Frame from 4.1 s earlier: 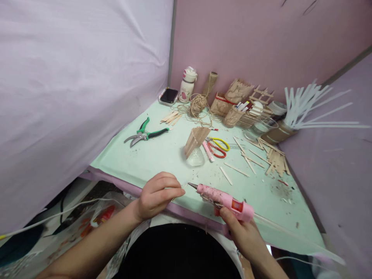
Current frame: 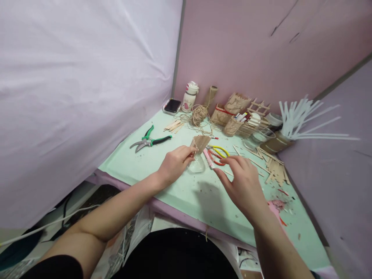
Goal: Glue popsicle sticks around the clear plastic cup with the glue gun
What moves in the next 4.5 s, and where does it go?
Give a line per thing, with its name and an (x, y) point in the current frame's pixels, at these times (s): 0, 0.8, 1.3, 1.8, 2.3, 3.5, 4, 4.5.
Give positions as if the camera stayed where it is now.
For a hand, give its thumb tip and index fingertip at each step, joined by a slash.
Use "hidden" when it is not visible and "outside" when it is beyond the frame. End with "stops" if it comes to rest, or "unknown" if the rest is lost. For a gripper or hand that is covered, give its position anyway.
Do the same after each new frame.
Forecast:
clear plastic cup with popsicle sticks: (199, 153) (199, 153) (199, 153) (199, 153) (192, 158) (192, 157) (196, 151) (199, 152)
wooden popsicle stick: (195, 148) (196, 148) (196, 150) (197, 151) (193, 156) (195, 157) (204, 147) (206, 149)
left hand: (193, 156)/(198, 151) (193, 158)/(197, 151) (194, 158)/(196, 150) (188, 151)/(198, 151) (190, 154)/(192, 156) (190, 156)/(192, 158) (201, 146)/(195, 142) (206, 149)/(197, 144)
right hand: (216, 168)/(219, 162) (201, 163)/(204, 158) (199, 153)/(200, 159) (199, 153)/(202, 161) (198, 152)/(202, 161) (204, 154)/(201, 154) (210, 165)/(209, 168) (214, 164)/(212, 168)

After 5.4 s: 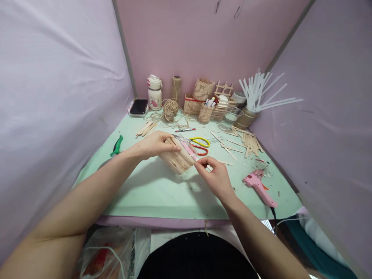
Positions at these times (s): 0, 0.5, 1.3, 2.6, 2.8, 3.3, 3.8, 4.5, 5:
clear plastic cup with popsicle sticks: (178, 157) (180, 159) (184, 162) (183, 155) (184, 155) (184, 158) (184, 158) (171, 154) (171, 156)
wooden popsicle stick: (184, 151) (185, 153) (184, 151) (188, 146) (189, 147) (189, 150) (188, 150) (181, 155) (177, 158)
left hand: (183, 149)/(176, 150) (184, 151)/(177, 152) (188, 154)/(187, 154) (183, 143)/(177, 146) (183, 145)/(178, 147) (185, 147)/(180, 149) (185, 148)/(179, 150) (174, 156)/(172, 159) (169, 154)/(172, 157)
right hand: (197, 163)/(197, 168) (197, 165)/(198, 169) (193, 152)/(191, 153) (207, 150)/(205, 153) (205, 150)/(203, 153) (202, 153)/(203, 159) (207, 152)/(203, 156) (193, 156)/(190, 153) (180, 152)/(179, 154)

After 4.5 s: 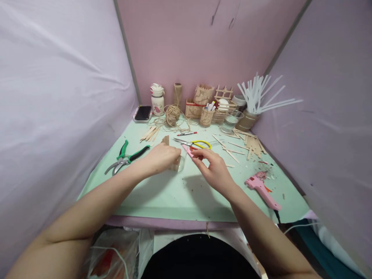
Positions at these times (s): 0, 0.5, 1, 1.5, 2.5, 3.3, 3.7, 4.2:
left hand: (175, 158)/(174, 162) (170, 157)/(174, 159) (171, 158)/(172, 162) (170, 159)/(174, 159) (172, 158)/(172, 161) (168, 165)/(173, 163) (167, 165)/(172, 163) (173, 159)/(178, 158)
right hand: (193, 159)/(190, 155) (181, 155)/(180, 157) (179, 156)/(180, 160) (182, 157)/(177, 155) (180, 166)/(178, 157) (181, 167)/(180, 154) stops

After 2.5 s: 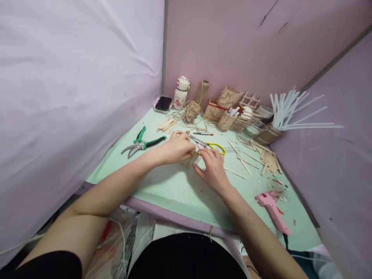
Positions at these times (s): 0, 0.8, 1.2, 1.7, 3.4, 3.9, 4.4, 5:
left hand: (189, 153)/(188, 156) (184, 159)/(189, 158) (183, 159)/(189, 158) (189, 155)/(193, 155) (190, 152)/(187, 156) (179, 152)/(186, 124) (181, 160)/(187, 137) (187, 153)/(186, 141)
right hand: (195, 162)/(195, 154) (194, 164)/(197, 151) (194, 164)/(197, 151) (194, 165)/(197, 151) (197, 154)/(197, 156) (201, 159)/(209, 140) (193, 160)/(205, 137) (204, 150)/(209, 139)

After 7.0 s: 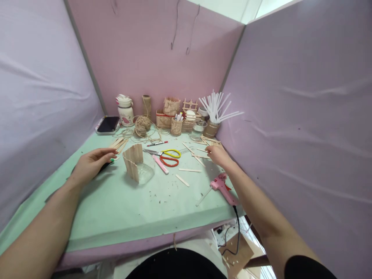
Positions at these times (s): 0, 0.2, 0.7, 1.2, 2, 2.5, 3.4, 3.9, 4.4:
pink hot glue gun: (223, 188) (223, 188) (223, 188) (223, 188) (223, 188) (220, 185) (200, 191) (162, 225) (157, 228)
wooden popsicle stick: (188, 148) (188, 148) (192, 143) (194, 160) (162, 190) (157, 197) (136, 211) (131, 215) (130, 214)
left hand: (118, 153)/(116, 151) (118, 154)/(117, 152) (104, 150)/(105, 148) (108, 164)/(108, 159) (153, 185)/(153, 182) (147, 192)/(147, 188) (131, 215)/(131, 209) (125, 221)/(124, 214) (123, 216)/(123, 213)
right hand: (203, 151)/(205, 148) (192, 151)/(194, 148) (195, 149)/(194, 149) (196, 167)/(191, 165) (196, 190)/(193, 186) (216, 189)/(221, 185) (193, 201)/(192, 202) (164, 226)/(164, 225) (162, 230)/(163, 231)

